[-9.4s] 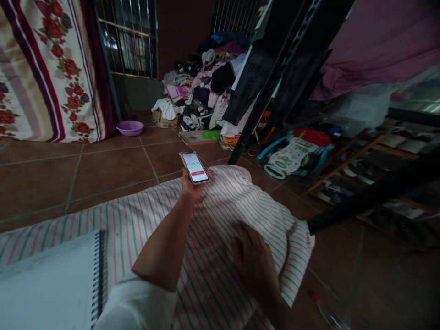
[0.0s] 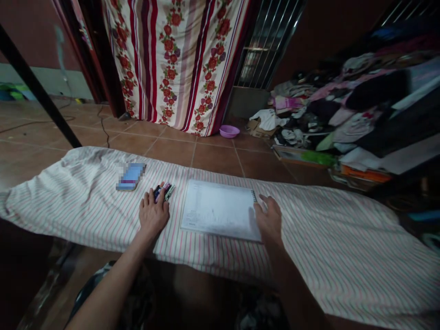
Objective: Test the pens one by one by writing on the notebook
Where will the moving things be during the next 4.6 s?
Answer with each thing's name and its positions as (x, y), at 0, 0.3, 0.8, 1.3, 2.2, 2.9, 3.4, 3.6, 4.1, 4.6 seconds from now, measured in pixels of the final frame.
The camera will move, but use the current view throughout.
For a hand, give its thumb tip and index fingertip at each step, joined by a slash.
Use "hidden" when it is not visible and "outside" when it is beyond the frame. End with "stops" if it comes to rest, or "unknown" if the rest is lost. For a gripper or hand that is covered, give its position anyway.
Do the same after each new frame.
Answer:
bunch of red, pink and black pens: (162, 192) (163, 189) (163, 192) (161, 190) (165, 193) (166, 191) (166, 190) (166, 191) (167, 189) (171, 193)
left hand: (169, 204)/(165, 189) (167, 203)/(166, 187) (179, 204)/(178, 192) (169, 202)/(170, 189) (159, 198)/(162, 186) (164, 198)/(165, 187) (162, 198)/(164, 186) (162, 197)/(162, 186) (163, 200)/(164, 188) (166, 198)/(170, 196)

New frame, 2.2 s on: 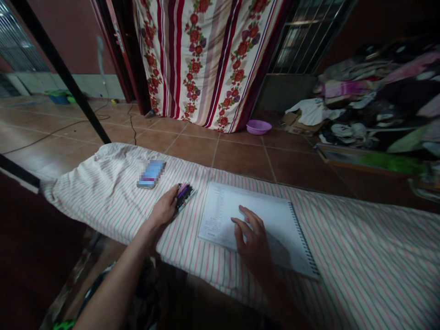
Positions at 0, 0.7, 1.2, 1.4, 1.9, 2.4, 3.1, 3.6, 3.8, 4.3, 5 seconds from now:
light green pen: (188, 199) (189, 198) (187, 201) (186, 202) (188, 200) (190, 199) (199, 196) (209, 199) (219, 203) (229, 210) (231, 214)
left hand: (176, 199)/(179, 186) (181, 200)/(182, 188) (179, 199)/(181, 186) (178, 199)/(180, 187) (180, 201)/(181, 188) (183, 201)/(187, 199) (193, 198)/(192, 198) (221, 201)/(217, 200) (228, 205)/(223, 202) (240, 215)/(233, 209) (245, 218)/(239, 213)
right hand: (238, 226)/(232, 221) (241, 225)/(234, 220) (241, 223)/(234, 218) (241, 224)/(235, 218) (241, 223)/(235, 218) (243, 224)/(237, 219) (245, 222)/(238, 217) (249, 218)/(245, 208) (250, 216)/(245, 211) (255, 215)/(250, 215) (255, 216)/(251, 221)

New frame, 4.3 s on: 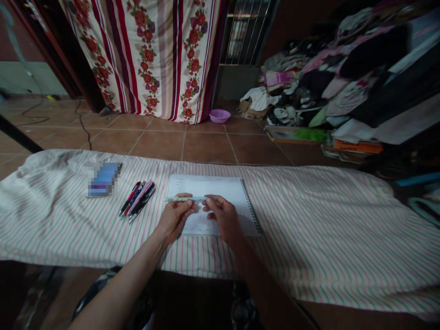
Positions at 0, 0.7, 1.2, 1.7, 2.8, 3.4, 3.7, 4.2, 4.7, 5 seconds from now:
right hand: (207, 198)/(205, 198) (207, 198)/(206, 204) (207, 199)/(206, 200) (207, 198)/(205, 197) (206, 198)/(204, 203) (206, 201)/(205, 205) (206, 199)/(203, 197) (207, 199)/(206, 207) (207, 199)/(205, 201) (208, 197)/(206, 209)

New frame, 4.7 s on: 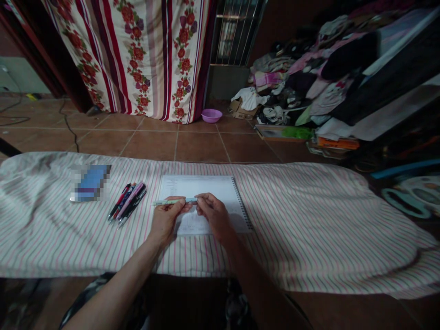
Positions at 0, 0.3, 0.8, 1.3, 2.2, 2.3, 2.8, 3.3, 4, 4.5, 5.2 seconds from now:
right hand: (198, 198)/(196, 200) (199, 196)/(197, 208) (198, 199)/(197, 201) (198, 198)/(199, 208) (198, 199)/(198, 205) (197, 200)/(198, 202) (198, 198)/(199, 209) (199, 199)/(195, 198) (199, 200)/(198, 202) stops

